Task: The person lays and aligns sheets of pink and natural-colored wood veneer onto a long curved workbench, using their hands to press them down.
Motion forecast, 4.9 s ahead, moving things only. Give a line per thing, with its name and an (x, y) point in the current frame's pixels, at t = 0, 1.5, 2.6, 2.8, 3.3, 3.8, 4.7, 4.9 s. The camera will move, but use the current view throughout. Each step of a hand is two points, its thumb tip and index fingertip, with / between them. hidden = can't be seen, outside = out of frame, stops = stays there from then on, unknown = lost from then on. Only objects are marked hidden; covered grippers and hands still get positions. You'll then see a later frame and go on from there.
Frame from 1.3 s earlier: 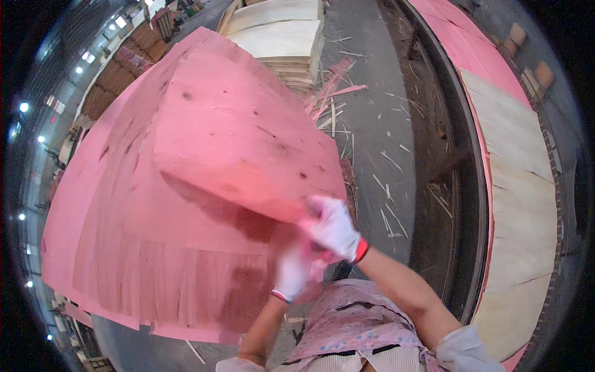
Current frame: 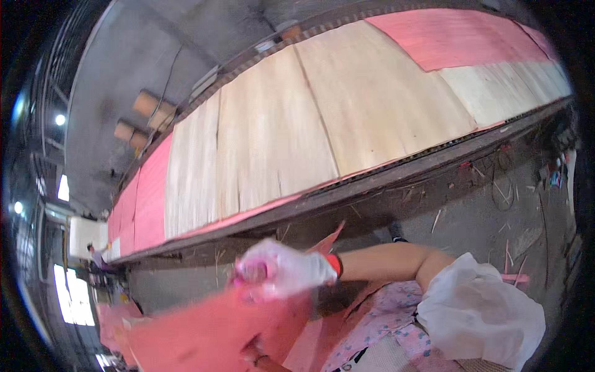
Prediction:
pink veneer sheet with knots: (218, 330) (303, 114) (330, 82) (330, 82) (317, 84) (307, 82) stops
flat metal veneer knife: (251, 272) (382, 129) (406, 105) (407, 107) (415, 111) (410, 139) (327, 188) (298, 219)
left hand: (216, 321)/(228, 308) (268, 197)/(281, 204) (306, 128)/(309, 130) (302, 127)/(306, 130) (305, 127)/(315, 130) (317, 168)/(330, 180) (311, 300)/(319, 306) (290, 324)/(298, 324)
right hand: (248, 297)/(243, 284) (382, 117)/(385, 112) (410, 96)/(412, 94) (412, 100)/(412, 97) (417, 93)/(416, 96) (405, 120)/(407, 127) (316, 193)/(320, 196) (291, 228)/(294, 229)

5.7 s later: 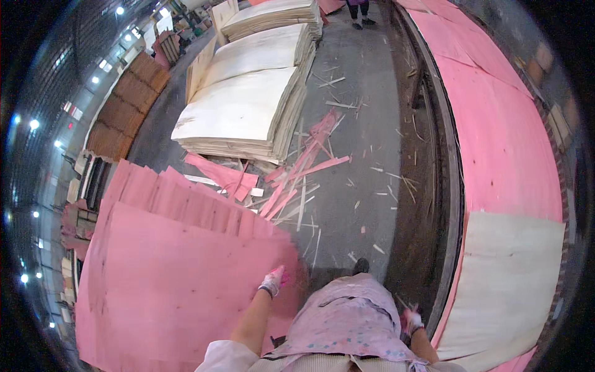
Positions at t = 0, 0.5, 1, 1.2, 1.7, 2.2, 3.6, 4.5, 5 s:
flat metal veneer knife: (406, 313) (426, 226) (409, 206) (386, 153) (310, 107) (346, 78) (413, 66) (437, 101) (462, 76)
whitish veneer sheet with brown stains: (237, 107) (237, 107) (245, 106) (247, 104) (239, 79) (256, 68) outside (477, 38) (491, 77)
beige streaked veneer sheet: hidden hidden hidden hidden hidden (195, 96) (467, 7) (468, 69) (470, 58)
left hand: (283, 266)/(285, 269) (275, 188)/(277, 193) (262, 149)/(267, 155) (257, 148)/(262, 154) (258, 107)/(263, 113) (236, 118)/(249, 117) outside/(452, 4) (398, 56)/(397, 60) (413, 48)/(414, 56)
right hand: (407, 308)/(402, 313) (428, 212)/(427, 215) (406, 197)/(404, 200) (387, 146)/(388, 146) (306, 103)/(310, 106) (342, 81)/(341, 80) (407, 62)/(409, 65) (433, 92)/(441, 107) (462, 72)/(461, 75)

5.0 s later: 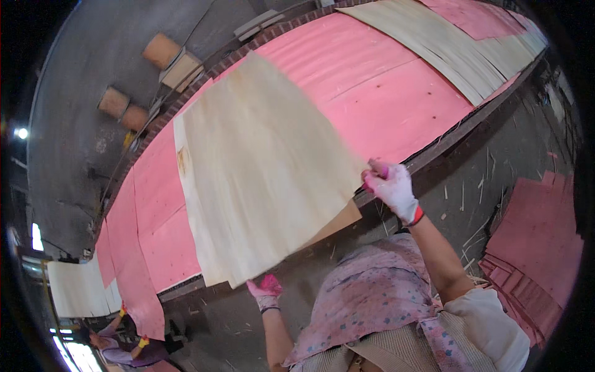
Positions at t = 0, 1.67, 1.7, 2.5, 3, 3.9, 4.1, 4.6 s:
flat metal veneer knife: (377, 172) (431, 156) (431, 154) (432, 161) (434, 160) (430, 151) (439, 162) (366, 204)
whitish veneer sheet with brown stains: (182, 167) (182, 167) (182, 167) (273, 136) (276, 140) (274, 140) (272, 142) (263, 144)
beige streaked veneer sheet: (260, 172) (382, 86) (382, 84) (374, 85) stops
left hand: (249, 278)/(264, 273) (362, 171)/(378, 177) (362, 171)/(378, 177) (324, 223)/(338, 219) (320, 228)/(332, 227) (317, 228)/(329, 226) (321, 234)/(331, 232) (288, 258)/(297, 255)
right hand: (367, 174)/(370, 176) (433, 141)/(434, 143) (432, 141)/(432, 144) (429, 144)/(430, 148) (431, 151)/(430, 150) (431, 139)/(425, 142) (431, 142)/(431, 149) (359, 210)/(356, 205)

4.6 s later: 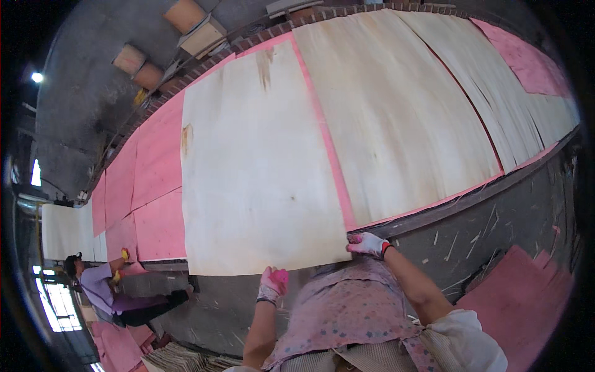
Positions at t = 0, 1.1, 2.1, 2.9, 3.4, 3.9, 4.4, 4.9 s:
flat metal veneer knife: (356, 242) (384, 164) hidden (334, 186) (367, 220) (367, 217) (366, 221) (364, 210)
whitish veneer sheet with brown stains: (258, 163) (224, 154) (177, 123) (194, 120) (255, 158) (254, 152) stops
left hand: (266, 267)/(276, 267) (149, 226)/(169, 234) (38, 212)/(34, 189) (234, 246)/(240, 247) (235, 250)/(243, 253) (228, 245)/(232, 246) (233, 244)/(237, 246) (238, 245)/(242, 250)
right hand: (346, 249)/(347, 238) (364, 172)/(374, 138) unknown

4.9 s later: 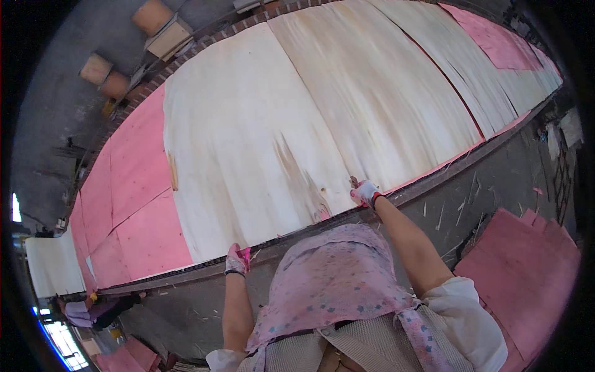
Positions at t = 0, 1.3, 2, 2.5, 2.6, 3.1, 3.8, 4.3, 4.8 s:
flat metal veneer knife: (359, 189) (339, 208) (389, 214) (377, 193) (378, 192) (368, 200) (392, 163) (399, 172) (372, 196)
whitish veneer sheet with brown stains: (246, 139) (239, 163) (252, 154) (272, 143) stops
left hand: (235, 243)/(240, 248) (274, 246)/(258, 234) (269, 250)/(253, 235) (289, 229)/(271, 212) (312, 216)/(297, 196) (351, 189)/(356, 177) stops
right hand: (349, 192)/(352, 190) (346, 215)/(344, 199) (386, 218)/(391, 209) (375, 199)/(376, 182) (375, 199)/(374, 186) (373, 203)/(373, 189) (391, 137)/(387, 144) (397, 157)/(392, 161) (372, 197)/(375, 191)

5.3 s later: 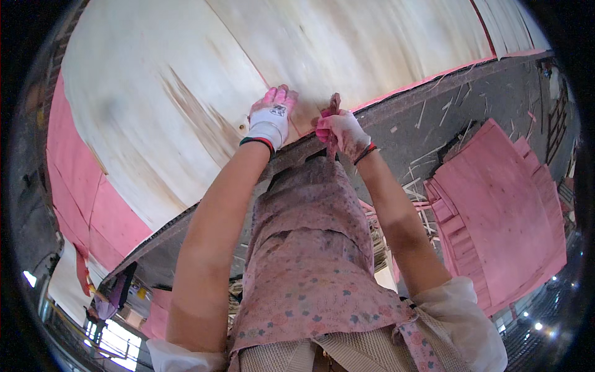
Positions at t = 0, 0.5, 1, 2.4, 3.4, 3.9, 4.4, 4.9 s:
flat metal veneer knife: (333, 126) (332, 97) (338, 110) (315, 97) (318, 84) (296, 124) (281, 183) (368, 157)
left hand: (276, 116)/(293, 94) (285, 110)/(293, 96) (285, 117)/(293, 93) (283, 108)/(292, 95) (279, 112)/(295, 91) (279, 140)/(282, 140) (250, 180)/(256, 177) (262, 177)/(258, 167)
right hand: (318, 118)/(319, 121) (315, 112)/(322, 97) (317, 124)/(309, 105) (312, 100)/(309, 95) (313, 89)/(316, 84) (281, 126)/(282, 122) (286, 188)/(290, 183) (367, 164)/(365, 152)

